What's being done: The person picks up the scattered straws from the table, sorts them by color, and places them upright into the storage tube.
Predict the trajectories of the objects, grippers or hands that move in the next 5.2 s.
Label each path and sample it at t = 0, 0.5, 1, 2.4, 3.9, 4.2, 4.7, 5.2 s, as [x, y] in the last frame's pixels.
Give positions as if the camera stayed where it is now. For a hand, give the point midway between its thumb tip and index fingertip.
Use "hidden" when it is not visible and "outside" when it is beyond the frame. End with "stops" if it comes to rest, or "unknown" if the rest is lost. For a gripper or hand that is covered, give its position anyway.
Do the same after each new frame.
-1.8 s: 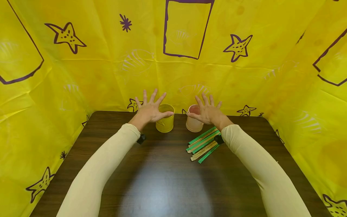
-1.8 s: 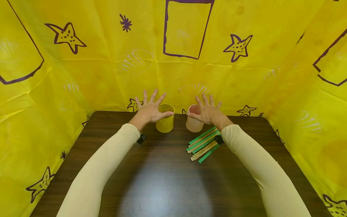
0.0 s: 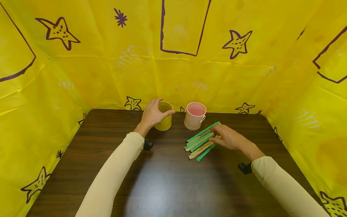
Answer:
green wrapped straw: [212, 147] [212, 147] [213, 147] [202, 112] [174, 100] [173, 104] stops
right hand: [209, 137] [209, 151] [208, 152] [199, 108] [173, 94] [178, 96] [189, 107] [195, 137]

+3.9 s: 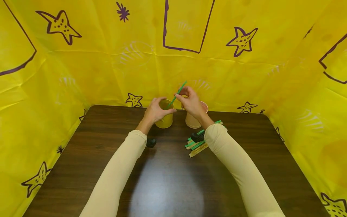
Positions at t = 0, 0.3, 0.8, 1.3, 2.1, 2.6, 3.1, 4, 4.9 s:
green wrapped straw: [208, 139] [208, 139] [208, 139] [208, 139] [208, 138] [208, 138] [208, 139] [204, 127] [199, 93]
right hand: [175, 92] [180, 93] [191, 105] [196, 136] [201, 143] [200, 143] [198, 144] [193, 126] [200, 87]

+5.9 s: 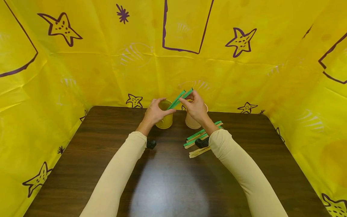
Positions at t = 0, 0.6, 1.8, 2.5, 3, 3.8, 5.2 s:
green wrapped straw: [202, 136] [202, 136] [202, 136] [204, 137] [204, 138] [203, 128] [186, 90]
right hand: [180, 97] [183, 96] [198, 136] [200, 139] [201, 140] [197, 128] [183, 89]

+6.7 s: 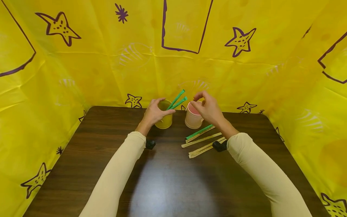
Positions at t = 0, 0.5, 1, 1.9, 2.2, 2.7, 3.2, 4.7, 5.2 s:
green wrapped straw: [203, 130] [203, 130] [203, 130] [205, 133] [205, 135] [205, 134] [203, 123] [170, 98] [173, 105]
right hand: [191, 101] [196, 124] [193, 135] [193, 139] [191, 140] [191, 137] [195, 117] [170, 91] [168, 91]

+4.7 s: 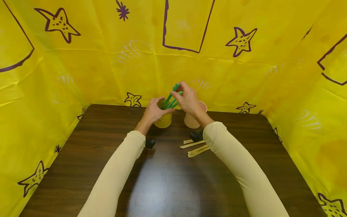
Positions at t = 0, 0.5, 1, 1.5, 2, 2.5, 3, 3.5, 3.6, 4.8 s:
green wrapped straw: [170, 98] [173, 104] [174, 107] stops
left hand: [167, 102] [167, 103] [168, 104] [171, 104] [200, 114] [204, 110] [202, 102] [202, 103] stops
right hand: [170, 90] [169, 90] [189, 95] [201, 139] [204, 148] [202, 150] [202, 151] [202, 151] [202, 151] [204, 148]

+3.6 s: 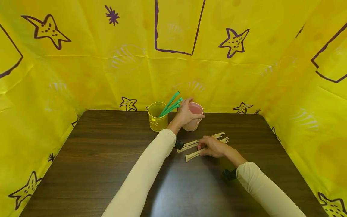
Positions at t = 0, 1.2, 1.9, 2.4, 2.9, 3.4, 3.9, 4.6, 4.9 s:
brown paper-wrapped straw: [207, 149] [204, 148] [219, 123] [226, 104] [218, 93] [205, 103] [205, 110] stops
right hand: [199, 154] [200, 151] [213, 119] [225, 97] [217, 87] [204, 97] [209, 98] [198, 138] [193, 147]

